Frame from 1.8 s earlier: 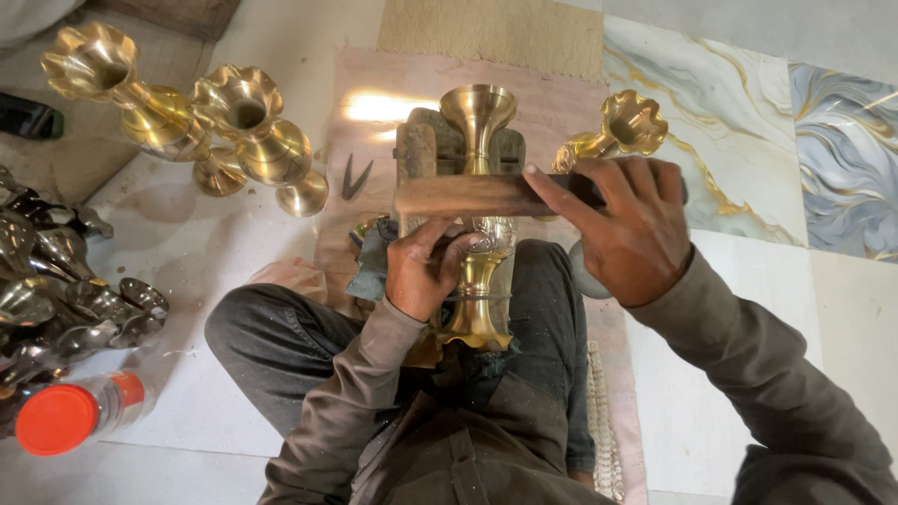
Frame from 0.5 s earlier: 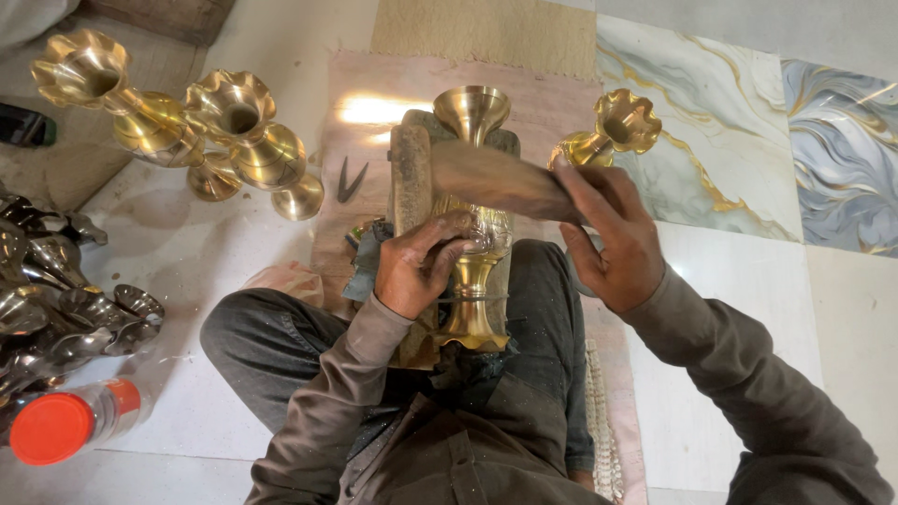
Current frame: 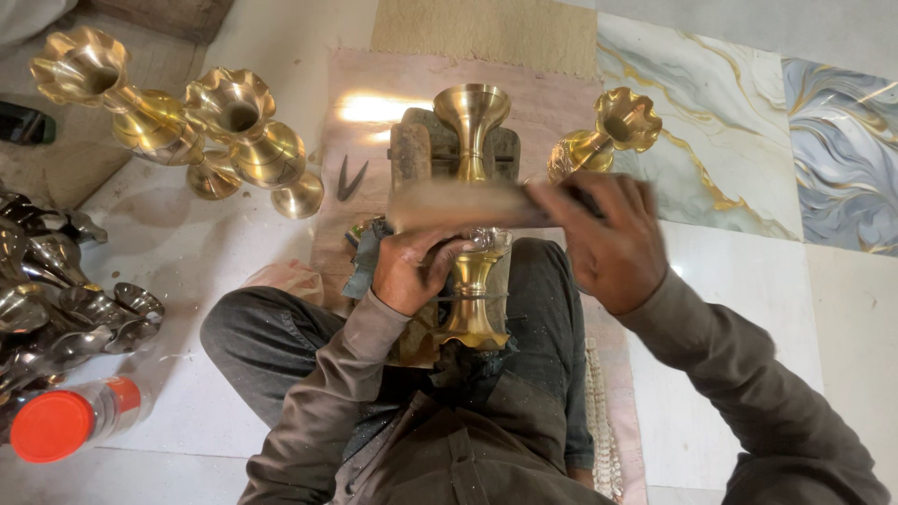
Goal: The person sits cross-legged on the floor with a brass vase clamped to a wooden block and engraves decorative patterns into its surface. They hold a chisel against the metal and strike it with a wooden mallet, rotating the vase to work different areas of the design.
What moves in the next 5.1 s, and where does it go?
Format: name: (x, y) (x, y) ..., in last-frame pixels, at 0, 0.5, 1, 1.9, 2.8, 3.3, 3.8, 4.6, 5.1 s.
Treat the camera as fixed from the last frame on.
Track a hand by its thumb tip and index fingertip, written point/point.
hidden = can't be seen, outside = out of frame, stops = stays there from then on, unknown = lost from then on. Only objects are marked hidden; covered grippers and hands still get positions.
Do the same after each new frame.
flat wooden mallet stick: (512, 206) (515, 212) (515, 229) (500, 336) (520, 322) (563, 272) (556, 269) (587, 248) (596, 246)
small engraving chisel: hidden hidden hidden (455, 287) (459, 316) (433, 248) (515, 224) stops
left hand: (464, 245)/(464, 226) (460, 247)/(465, 233) (452, 253)/(462, 231) (448, 278)/(430, 262) (461, 300)/(451, 273) (447, 243)/(438, 217) (507, 244)/(532, 201) (510, 242)/(533, 201) (502, 242)/(527, 200)
right hand: (575, 227)/(550, 179) (578, 224)/(541, 192) (580, 235)/(547, 208) (481, 351)/(500, 326) (482, 353)/(489, 329) (548, 312)/(552, 290) (570, 313)/(579, 263) (603, 291)/(619, 241) (601, 292)/(615, 244)

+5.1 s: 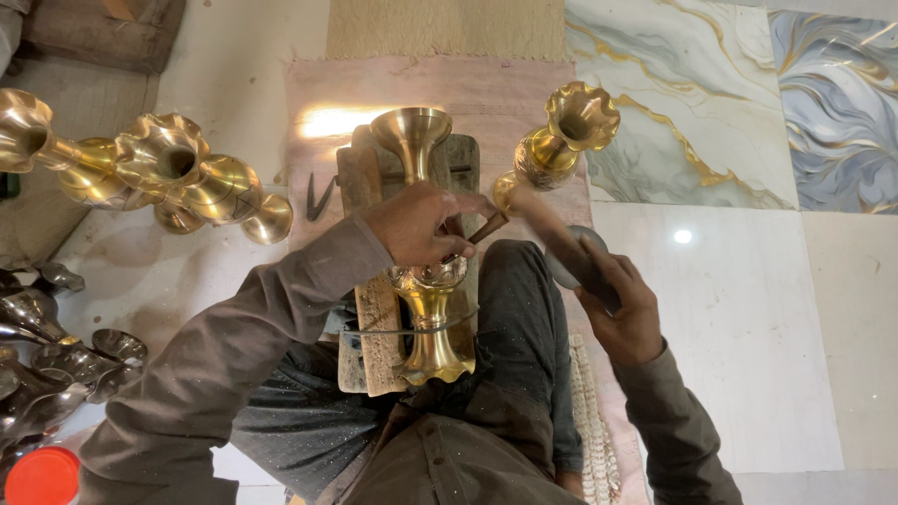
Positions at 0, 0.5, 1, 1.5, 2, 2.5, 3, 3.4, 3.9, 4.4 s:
flat wooden mallet stick: (565, 247) (580, 240) (555, 255) (556, 253) (574, 241) (556, 251) (575, 254) (552, 249) (532, 253) (516, 217)
small engraving chisel: (481, 233) (480, 236) (479, 238) (479, 237) (478, 233) (476, 236) (477, 236) (473, 238) (426, 213) (415, 243)
left hand: (466, 253)/(489, 207) (469, 257)/(497, 212) (467, 256)/(498, 216) (464, 257)/(493, 218) (468, 252)/(492, 208) (463, 255)/(495, 215) (464, 256)/(495, 217) (462, 259)/(491, 219) (432, 233)/(441, 189) (434, 251)/(415, 212)
right hand: (575, 292)/(584, 243) (572, 296)/(585, 248) (570, 295)/(586, 244) (572, 298)/(579, 250) (569, 290)/(582, 244) (575, 289)/(587, 244) (576, 290)/(586, 243) (575, 288)/(590, 244) (559, 291)/(555, 243) (555, 236)/(519, 203)

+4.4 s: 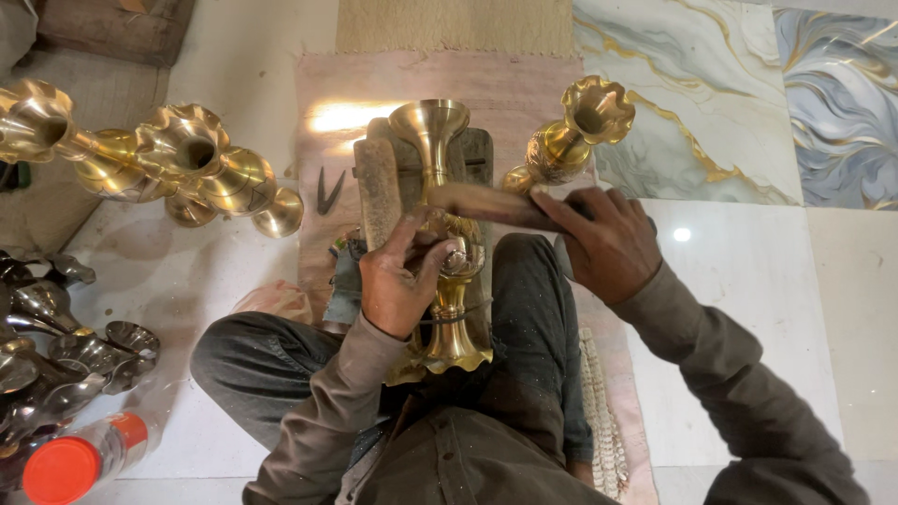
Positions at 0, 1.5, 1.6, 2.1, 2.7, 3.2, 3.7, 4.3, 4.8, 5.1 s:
flat wooden mallet stick: (530, 210) (537, 173) (544, 188) (545, 176) (547, 170) (548, 186) (555, 183) (547, 173) (557, 161) (550, 174)
small engraving chisel: (431, 236) (440, 228) (438, 229) (446, 226) (452, 223) stops
left hand: (450, 244)/(432, 205) (449, 246)/(445, 206) (447, 244)/(442, 205) (450, 247)/(445, 205) (454, 242)/(450, 200) (455, 240)/(448, 199) (455, 242)/(455, 200) (456, 239)/(450, 203) (456, 238)/(453, 200) (457, 239)/(456, 200)
right hand: (569, 230)/(535, 196) (587, 207)/(546, 159) (588, 208)/(546, 160) (589, 212)/(561, 161) (584, 213)/(563, 153) (586, 203)/(563, 151) (589, 211)/(567, 155) (581, 209)/(560, 152) (588, 196)/(568, 143) (587, 201)/(571, 144)

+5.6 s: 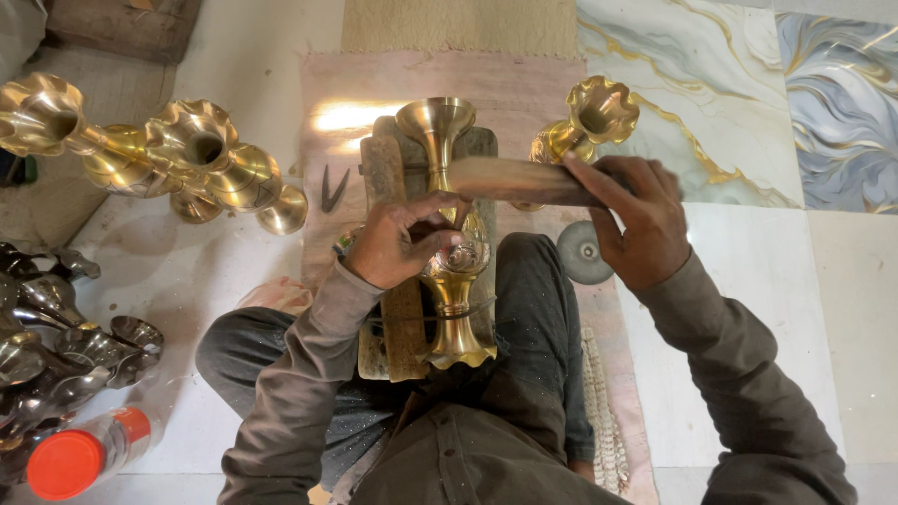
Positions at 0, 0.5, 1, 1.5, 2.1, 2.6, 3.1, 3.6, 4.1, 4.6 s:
flat wooden mallet stick: (558, 184) (532, 230) (539, 272) (567, 261) (619, 253) (624, 253) (625, 254) (591, 263) (562, 256) (572, 251)
small engraving chisel: (460, 219) (433, 215) (478, 248) (482, 249) (486, 245) (486, 247) (485, 250) (487, 247) (480, 248) (488, 245)
left hand: (459, 239)/(462, 200) (439, 230)/(441, 191) (466, 264)/(496, 231) stops
right hand: (593, 211)/(577, 157) (562, 263)/(558, 213) (553, 307)/(554, 261) (586, 292)/(598, 250) (589, 290)/(609, 251) (589, 291)/(615, 253) (594, 289)/(609, 251) (588, 287)/(602, 245) (593, 287)/(608, 249) (597, 289)/(607, 244)

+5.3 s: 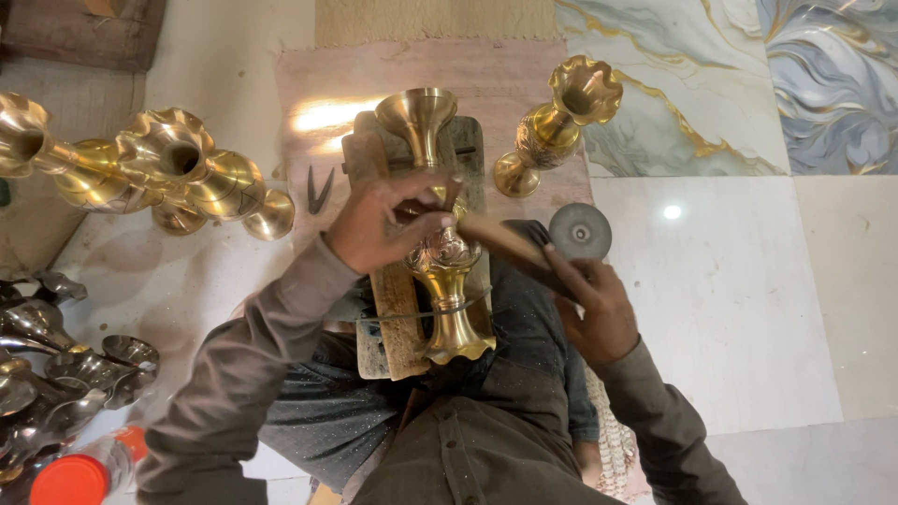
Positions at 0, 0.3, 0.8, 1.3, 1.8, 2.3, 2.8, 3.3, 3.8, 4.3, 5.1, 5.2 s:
flat wooden mallet stick: (523, 257) (535, 239) (526, 212) (526, 201) (573, 196) (577, 203) (566, 213) (535, 210) (555, 171) (558, 174) (540, 160) (553, 173)
small engraving chisel: (449, 203) (423, 232) (439, 228) (477, 217) (488, 209) (491, 210) (490, 211) (437, 226) (439, 227) stops
left hand: (449, 221)/(461, 180) (453, 238)/(448, 205) (461, 239)/(449, 209) (477, 237)/(482, 202) (482, 232)/(493, 192) (483, 231)/(501, 190) (480, 233)/(500, 191) (454, 236)/(444, 203) (444, 237)/(440, 195) (446, 236)/(445, 195) stops
right hand: (559, 292)/(561, 243) (554, 279)/(552, 231) (575, 229)/(543, 196) (574, 218)/(543, 183) (588, 232)/(594, 179) (591, 241)/(599, 193) (589, 247)/(591, 200) (569, 233)/(547, 197) (594, 183)/(558, 143) (595, 184)/(557, 147) (598, 175)/(550, 143) (591, 180)/(549, 143)

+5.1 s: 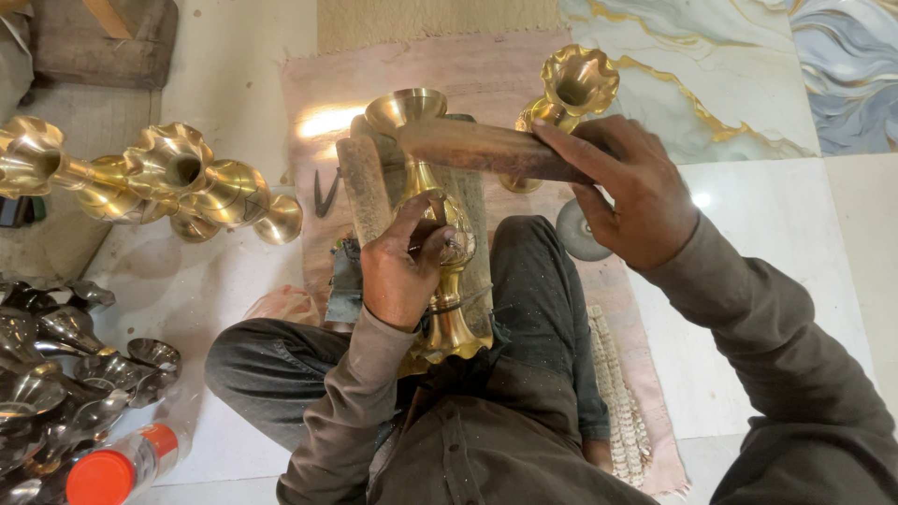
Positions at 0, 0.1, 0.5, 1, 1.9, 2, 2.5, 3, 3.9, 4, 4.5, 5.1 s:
flat wooden mallet stick: (530, 154) (543, 167) (536, 158) (546, 172) (542, 173) (526, 159) (536, 163) (541, 176) (543, 180) (526, 166) stops
right hand: (591, 167)/(538, 137) (584, 172)/(537, 137) (585, 174)/(544, 135) (593, 172)/(540, 143) (582, 178)/(540, 143) (584, 178)/(541, 143) (580, 187)/(545, 140) (581, 183)/(538, 148) (584, 190)/(542, 145) stops

